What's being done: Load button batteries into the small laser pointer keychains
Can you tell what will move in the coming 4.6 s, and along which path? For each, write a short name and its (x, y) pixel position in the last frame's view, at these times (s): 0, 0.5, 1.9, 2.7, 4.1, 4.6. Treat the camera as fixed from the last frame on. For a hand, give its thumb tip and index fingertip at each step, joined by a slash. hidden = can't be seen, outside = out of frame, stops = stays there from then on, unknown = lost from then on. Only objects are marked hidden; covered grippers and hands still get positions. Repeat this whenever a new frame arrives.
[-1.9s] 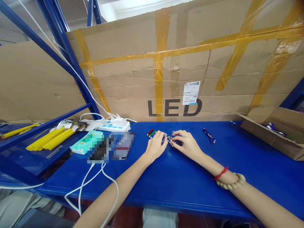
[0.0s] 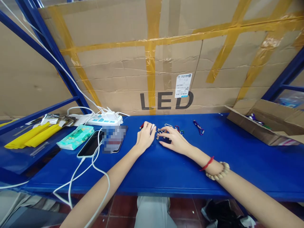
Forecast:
silver laser pointer barrel: (152, 130) (155, 133) (158, 134) (160, 132) (158, 131) (148, 129)
left hand: (155, 127)/(154, 128) (159, 131)/(157, 132) (162, 133)/(160, 134) (161, 134)/(161, 134) (159, 131)/(158, 133) (148, 124)/(151, 129)
right hand: (161, 141)/(157, 137) (161, 142)/(157, 140) (160, 142)/(159, 142) (163, 133)/(163, 132) (165, 131)/(163, 130) (162, 135)/(164, 136)

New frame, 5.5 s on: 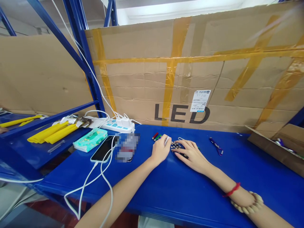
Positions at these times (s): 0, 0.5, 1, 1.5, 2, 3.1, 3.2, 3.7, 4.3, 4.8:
silver laser pointer barrel: (166, 142) (169, 144) (172, 141) (175, 141) (177, 145) (172, 146) (172, 147) (174, 150) stops
left hand: (170, 138)/(169, 143) (173, 141)/(173, 143) (174, 141)/(175, 141) (175, 142)/(177, 142) (177, 146)/(178, 147) (174, 145)/(171, 150) (175, 145)/(171, 151) (176, 149)/(172, 153) (178, 148)/(172, 155) (184, 151)/(173, 155)
right hand: (176, 153)/(171, 151) (176, 154)/(173, 153) (175, 154)/(173, 153) (175, 154)/(174, 154) (183, 145)/(179, 144) (187, 144)/(185, 144) (186, 145)/(182, 142) (183, 148)/(178, 144) stops

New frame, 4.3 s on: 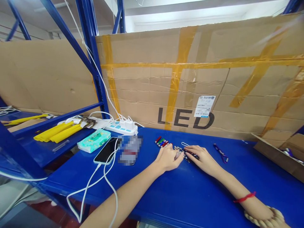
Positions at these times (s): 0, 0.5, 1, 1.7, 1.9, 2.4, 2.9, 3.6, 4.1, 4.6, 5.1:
left hand: (182, 154)/(175, 160) (188, 157)/(176, 160) (186, 157)/(174, 160) (189, 159)/(177, 160) (189, 160)/(176, 162) (189, 160)/(178, 162) (188, 158)/(179, 159) (184, 152)/(177, 155) (178, 155)/(175, 158) (180, 157)/(176, 156) (185, 158)/(184, 152)
right hand: (186, 153)/(182, 150) (186, 154)/(182, 150) (186, 154)/(181, 151) (187, 153)/(181, 149) (187, 153)/(182, 149) (186, 153)/(184, 152) (186, 153)/(184, 153) (187, 151)/(186, 153) (187, 154)/(186, 154) (186, 157)/(186, 158) (190, 154)/(189, 155)

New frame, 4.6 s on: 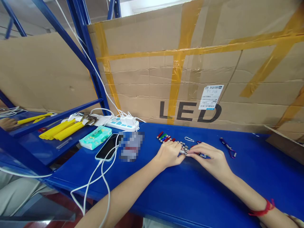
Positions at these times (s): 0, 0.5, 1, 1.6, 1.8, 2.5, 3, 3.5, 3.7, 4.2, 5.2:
silver laser pointer barrel: (182, 152) (185, 151) (186, 148) (183, 144) (184, 147) (187, 148) (187, 147) (188, 149) (187, 149) (188, 148) (189, 146)
left hand: (183, 153)/(179, 152) (188, 154)/(187, 148) (186, 148)/(187, 146) (182, 146)/(184, 144) (186, 149)/(185, 147) (187, 149)/(189, 148) (189, 148)/(189, 146) (190, 150)/(189, 149) (190, 150)/(189, 148) (191, 150)/(189, 146) (190, 148)/(188, 145)
right hand: (189, 153)/(189, 154) (193, 150)/(193, 151) (196, 151)/(194, 150) (195, 150)/(191, 144) (192, 151)/(186, 147) (191, 152)/(191, 148) (193, 150)/(190, 148) (192, 151)/(193, 151) (191, 151)/(193, 151) (193, 147)/(192, 148) (193, 147)/(195, 148)

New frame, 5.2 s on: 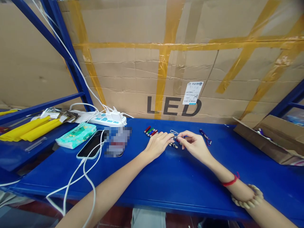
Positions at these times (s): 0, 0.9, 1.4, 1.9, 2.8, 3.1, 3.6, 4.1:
silver laser pointer barrel: (173, 137) (174, 144) (172, 140) (172, 140) (173, 145) (173, 145) (173, 147) (173, 144)
left hand: (174, 139)/(172, 137) (175, 144)/(176, 143) (172, 141)/(175, 140) (173, 141)/(175, 141) (174, 145)/(177, 148) (174, 145)/(178, 147) (173, 147)/(176, 149) (173, 145)/(175, 146)
right hand: (176, 138)/(178, 139) (175, 145)/(178, 149) (174, 141)/(177, 145) (177, 141)/(176, 139) (178, 145)/(177, 146) (178, 144)/(177, 146) (175, 145)/(177, 148) (175, 143)/(177, 147)

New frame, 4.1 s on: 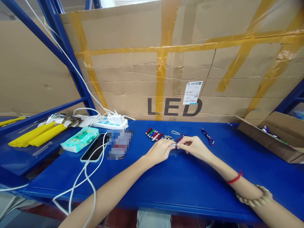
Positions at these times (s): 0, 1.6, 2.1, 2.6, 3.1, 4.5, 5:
silver laser pointer barrel: (174, 145) (182, 151) (182, 151) (181, 151) (180, 150) (174, 141) (175, 146)
small silver button battery: hidden hidden hidden hidden (171, 138) (177, 137) (179, 142)
left hand: (174, 146)/(176, 147) (184, 151)/(184, 155) unknown
right hand: (176, 144)/(178, 148) (181, 132)/(181, 133) (179, 133)/(180, 135) (178, 135)/(177, 135) (173, 138)/(172, 139) (178, 137)/(176, 138) (177, 142)/(180, 144)

